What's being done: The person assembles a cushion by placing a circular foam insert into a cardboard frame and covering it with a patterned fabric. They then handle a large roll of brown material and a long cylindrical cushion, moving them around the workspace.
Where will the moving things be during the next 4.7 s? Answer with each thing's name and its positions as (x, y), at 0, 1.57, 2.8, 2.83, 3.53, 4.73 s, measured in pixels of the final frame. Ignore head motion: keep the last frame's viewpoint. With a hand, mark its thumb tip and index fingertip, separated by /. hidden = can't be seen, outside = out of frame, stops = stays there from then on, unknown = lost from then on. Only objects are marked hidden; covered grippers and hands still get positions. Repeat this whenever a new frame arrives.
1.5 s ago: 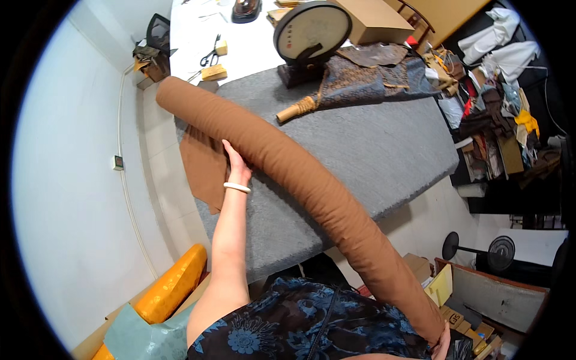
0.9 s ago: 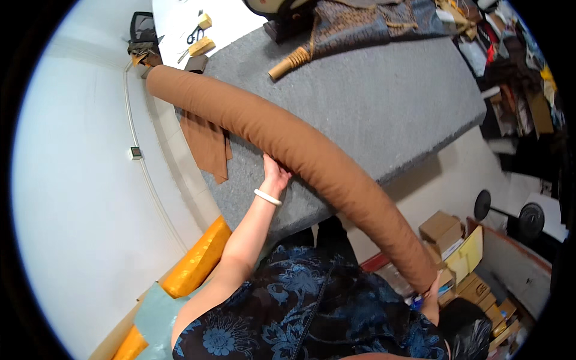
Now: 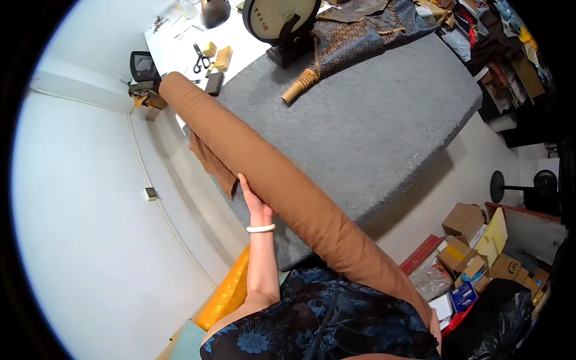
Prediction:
large brown fabric roll: (270, 175) (267, 188) (191, 121) (189, 120) (167, 91) (140, 43)
left hand: (238, 174)/(256, 163) (272, 213)/(272, 213) (179, 221)/(184, 220) (173, 213)/(178, 213) (151, 65)/(152, 65) (147, 51)/(151, 52)
right hand: (410, 278)/(400, 279) (329, 267)/(341, 227) (230, 151)/(229, 124) (229, 151)/(229, 124) (175, 80)/(186, 68) (162, 44)/(162, 55)

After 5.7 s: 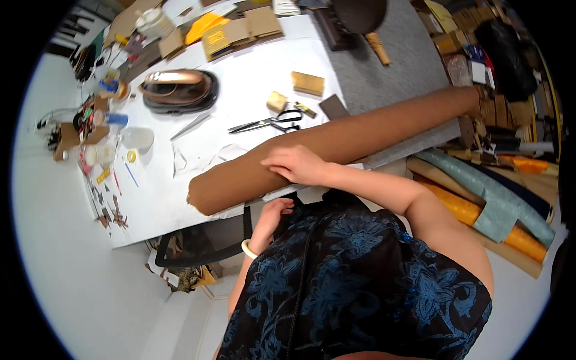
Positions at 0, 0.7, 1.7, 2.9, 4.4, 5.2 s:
large brown fabric roll: (328, 144) (415, 111) (433, 108) (427, 102) stops
glossy patterned fabric roll: (374, 43) (374, 43) (374, 43) (374, 43) outside outside
left hand: (283, 203)/(292, 200) (424, 95)/(419, 87) (442, 93)/(433, 89) (415, 24)/(407, 23) outside outside
right hand: (271, 169)/(272, 168) (458, 154)/(456, 158) (460, 93)/(455, 85) (433, 11)/(427, 7) outside outside

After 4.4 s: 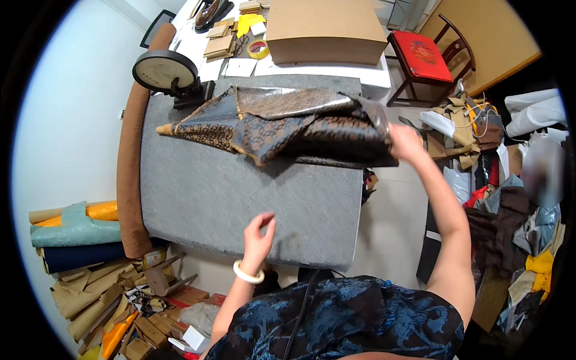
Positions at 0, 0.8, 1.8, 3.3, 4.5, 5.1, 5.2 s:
glossy patterned fabric roll: (292, 129) (258, 207) (215, 216) (308, 169) (289, 169) (287, 169) (282, 164)
left hand: (274, 221)/(272, 215) (273, 211)/(257, 200) (120, 298)/(119, 280) (177, 203)/(175, 199) (118, 202)/(119, 203) (137, 194)/(144, 197) (140, 199)/(142, 204)
right hand: (394, 143)/(392, 133) (311, 299)/(321, 286) (265, 260)/(282, 248) (318, 242)/(327, 239) (290, 227)/(298, 223) (288, 229)/(295, 227) (282, 228)/(293, 225)

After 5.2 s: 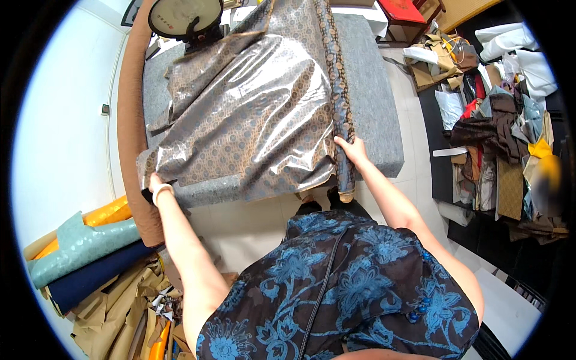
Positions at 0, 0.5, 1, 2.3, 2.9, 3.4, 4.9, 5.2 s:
glossy patterned fabric roll: (311, 90) (313, 78) (266, 77) (262, 87) stops
left hand: (154, 170)/(156, 178) (312, 136)/(304, 127) (283, 120)/(259, 111) outside/(317, 1) outside/(346, 1) outside/(343, 2) outside outside
right hand: (336, 139)/(341, 138) (328, 145)/(347, 129) (349, 148)/(349, 126) outside outside outside outside outside

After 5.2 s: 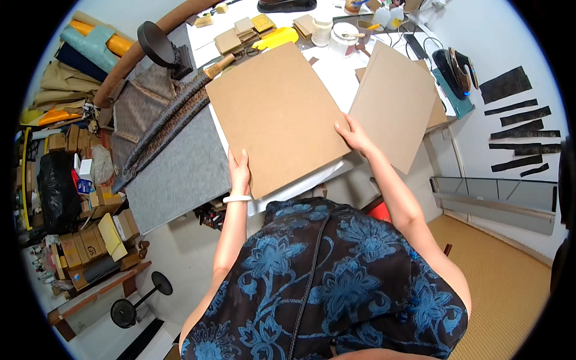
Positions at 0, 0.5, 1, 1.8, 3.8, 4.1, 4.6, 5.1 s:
glossy patterned fabric roll: (160, 124) (160, 124) (160, 124) (160, 124) (160, 124) (160, 124) (158, 137) (151, 144)
cardboard box lid: (277, 117) (277, 118) (278, 118) (256, 94) (78, 206) (65, 199) (66, 153) (72, 133)
left hand: (244, 150)/(236, 141) (247, 152)/(237, 143) (250, 152)/(239, 143) (230, 146)/(216, 134) (73, 212)/(69, 206) (66, 196)/(59, 189) (54, 164)/(50, 162) (62, 140)/(58, 139)
right hand: (335, 125)/(338, 112) (335, 126)/(339, 113) (337, 126)/(340, 113) (341, 105)/(342, 89) (79, 218)/(73, 210) (65, 199)/(62, 193) (130, 159)/(139, 162) (126, 170)/(138, 174)

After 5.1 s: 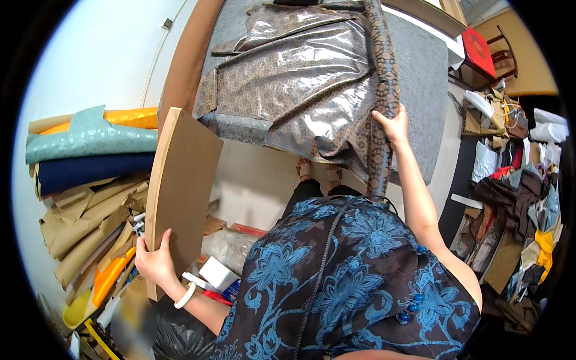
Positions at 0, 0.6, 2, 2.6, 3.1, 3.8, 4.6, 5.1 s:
glossy patterned fabric roll: (360, 72) (402, 82) (367, 108) (301, 111) (294, 24) (357, 58) (395, 88) (372, 111)
cardboard box lid: (183, 193) (203, 119) (409, 28) (318, 42) (251, 45) (243, 60) (255, 43) (288, 60)
left hand: (166, 231)/(151, 241) (162, 164)/(144, 168) (228, 81)/(218, 77) (146, 54)/(143, 55) (209, 53)/(199, 4) (177, 66)/(177, 56) (188, 62)/(179, 51) (231, 60)/(220, 44)
right hand: (375, 113)/(392, 101) (412, 128)/(430, 123) (484, 100)/(496, 103) (372, 73)/(395, 68) (272, 55)/(299, 45) (358, 90)/(383, 89) (409, 110)/(433, 116) (427, 89)/(438, 90)

